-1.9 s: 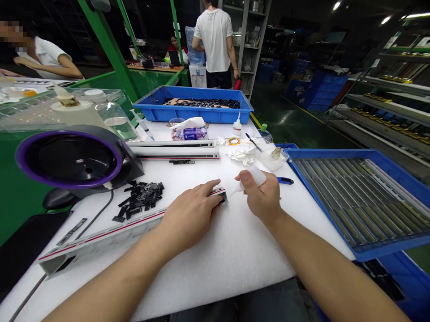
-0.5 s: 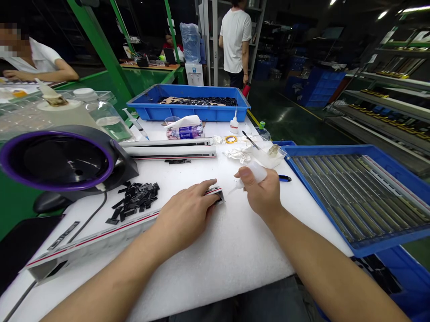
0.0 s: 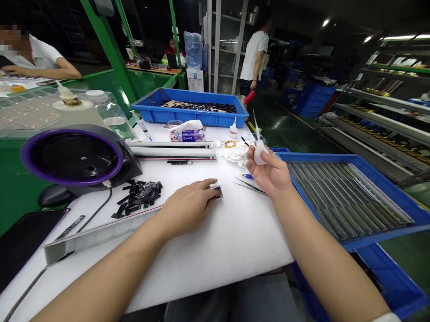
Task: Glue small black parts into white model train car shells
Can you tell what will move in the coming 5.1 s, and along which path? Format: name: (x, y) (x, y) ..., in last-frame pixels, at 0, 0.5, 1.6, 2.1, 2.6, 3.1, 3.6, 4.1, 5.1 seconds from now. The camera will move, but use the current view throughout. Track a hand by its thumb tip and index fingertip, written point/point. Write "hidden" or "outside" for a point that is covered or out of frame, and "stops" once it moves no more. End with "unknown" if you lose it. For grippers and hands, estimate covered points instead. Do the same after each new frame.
white model train car shell with red stripe: (134, 224) (130, 226) (129, 227) (127, 227) (128, 227) (126, 225) (127, 226) (132, 220) (122, 207)
white glue squeeze bottle with needle tip: (260, 152) (223, 163) stops
thin metal applicator rod: hidden hidden (267, 163) (230, 196) (229, 196) (251, 169) (267, 149) hidden hidden
left hand: (215, 199)/(221, 198) (212, 200)/(220, 199) (211, 203)/(220, 200) (211, 204)/(220, 200) (210, 202)/(219, 199) (210, 199)/(219, 200) (210, 196)/(218, 195) (214, 195)/(219, 194) (167, 292)/(170, 270)
right hand: (259, 152)/(255, 146) (224, 168)/(223, 162) (275, 160)/(274, 168) (240, 182)/(241, 187) (237, 185)/(238, 189) (294, 129)/(294, 138) (270, 144)/(270, 144) (247, 164)/(244, 167) (220, 190)/(216, 172)

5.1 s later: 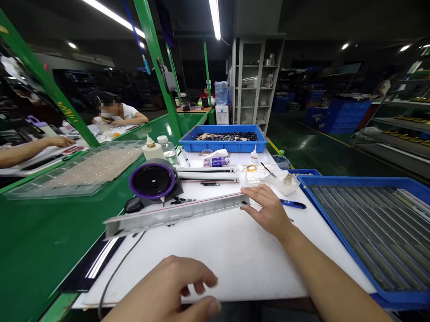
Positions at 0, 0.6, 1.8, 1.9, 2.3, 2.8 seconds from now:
white model train car shell with red stripe: (180, 213) (201, 140) (203, 229) stops
small flat black plastic part: hidden hidden hidden hidden (260, 193) (269, 203)
left hand: (208, 274)/(208, 263) (228, 183)/(220, 171) (216, 187)/(212, 188) (217, 186)/(214, 188) (253, 200)/(254, 204) (262, 207)/(268, 212)
right hand: (244, 207)/(240, 192) (277, 192)/(268, 180) (268, 183)/(264, 191) (267, 184)/(263, 191) (267, 188)/(263, 191) (268, 196)/(267, 201)

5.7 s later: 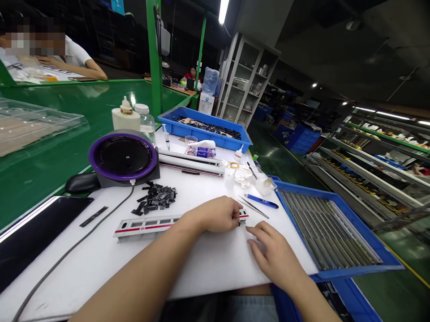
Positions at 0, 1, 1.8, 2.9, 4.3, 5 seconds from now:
white model train car shell with red stripe: (180, 224) (180, 224) (180, 224) (180, 224) (193, 220) (194, 221)
white glue squeeze bottle with needle tip: (229, 183) hidden hidden hidden (239, 177) (198, 162)
small flat black plastic part: hidden (245, 179) (244, 182) (211, 209) hidden hidden
left hand: (237, 223)/(236, 228) (243, 179)/(235, 180) (245, 182)/(233, 181) (119, 256)/(114, 216) (118, 243)/(129, 237) (144, 237)/(133, 235)
right hand: (255, 238)/(247, 228) (252, 178)/(249, 178) (251, 187)/(248, 189) (218, 206)/(213, 211) (239, 185)/(242, 174) (193, 165)/(194, 155)

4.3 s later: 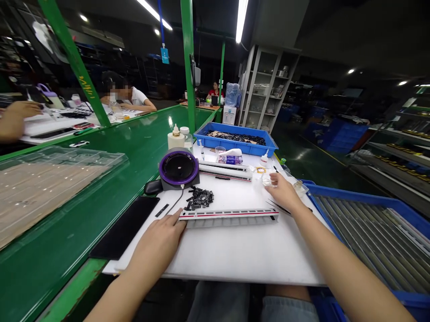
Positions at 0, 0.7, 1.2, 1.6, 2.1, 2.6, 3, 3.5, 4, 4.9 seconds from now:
white model train car shell with red stripe: (228, 217) (229, 218) (236, 217) stops
white glue squeeze bottle with needle tip: (267, 180) (227, 167) (224, 189) (209, 205) (207, 206) (208, 206) (208, 205) (207, 205) (208, 204) (210, 202)
left hand: (180, 228)/(185, 225) (196, 225)/(188, 224) stops
right hand: (267, 187)/(270, 176) (229, 169)/(229, 161) (218, 185)/(214, 192) (196, 204)/(206, 219) (196, 204)/(209, 219) (196, 204)/(209, 220) (197, 203)/(209, 220) (196, 203)/(209, 219) (197, 202)/(210, 218) (198, 200)/(211, 216)

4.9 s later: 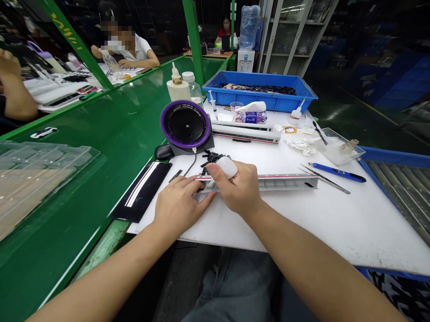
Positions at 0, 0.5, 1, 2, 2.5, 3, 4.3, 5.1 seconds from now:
white model train car shell with red stripe: (261, 182) (255, 184) (248, 183) (246, 181) (247, 181) (251, 186) (248, 184) (249, 182)
white glue squeeze bottle with needle tip: (226, 168) (271, 138) (277, 133) (268, 149) stops
thin metal applicator rod: hidden hidden hidden (348, 135) (423, 102) (237, 171) hidden (350, 143)
right hand: (208, 165)/(228, 186) (272, 128)/(256, 140) (275, 133)/(276, 129) (358, 129)/(357, 133) outside (257, 155)/(261, 166) (326, 146)/(319, 146) (352, 151)/(351, 145)

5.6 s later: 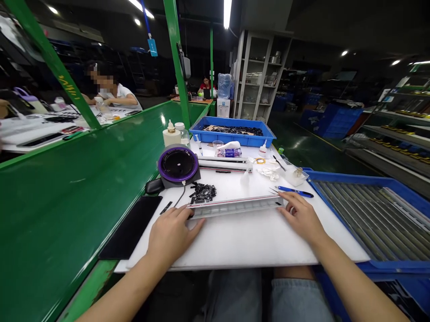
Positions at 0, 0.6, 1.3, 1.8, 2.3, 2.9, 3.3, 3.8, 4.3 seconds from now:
white model train car shell with red stripe: (235, 207) (236, 207) (208, 207) (210, 204) stops
white glue squeeze bottle with needle tip: (245, 179) (245, 179) (245, 179) (273, 169) (300, 169) (290, 183) stops
left hand: (203, 218)/(193, 215) (199, 216)/(188, 217) (252, 204)/(252, 203) (254, 197)/(262, 198) (255, 196)/(263, 199) (254, 200)/(262, 200) stops
right hand: (280, 207)/(278, 194) (279, 209)/(276, 197) (266, 192)/(260, 177) (270, 169)/(266, 164) (302, 167)/(295, 170) (282, 177)/(277, 186) stops

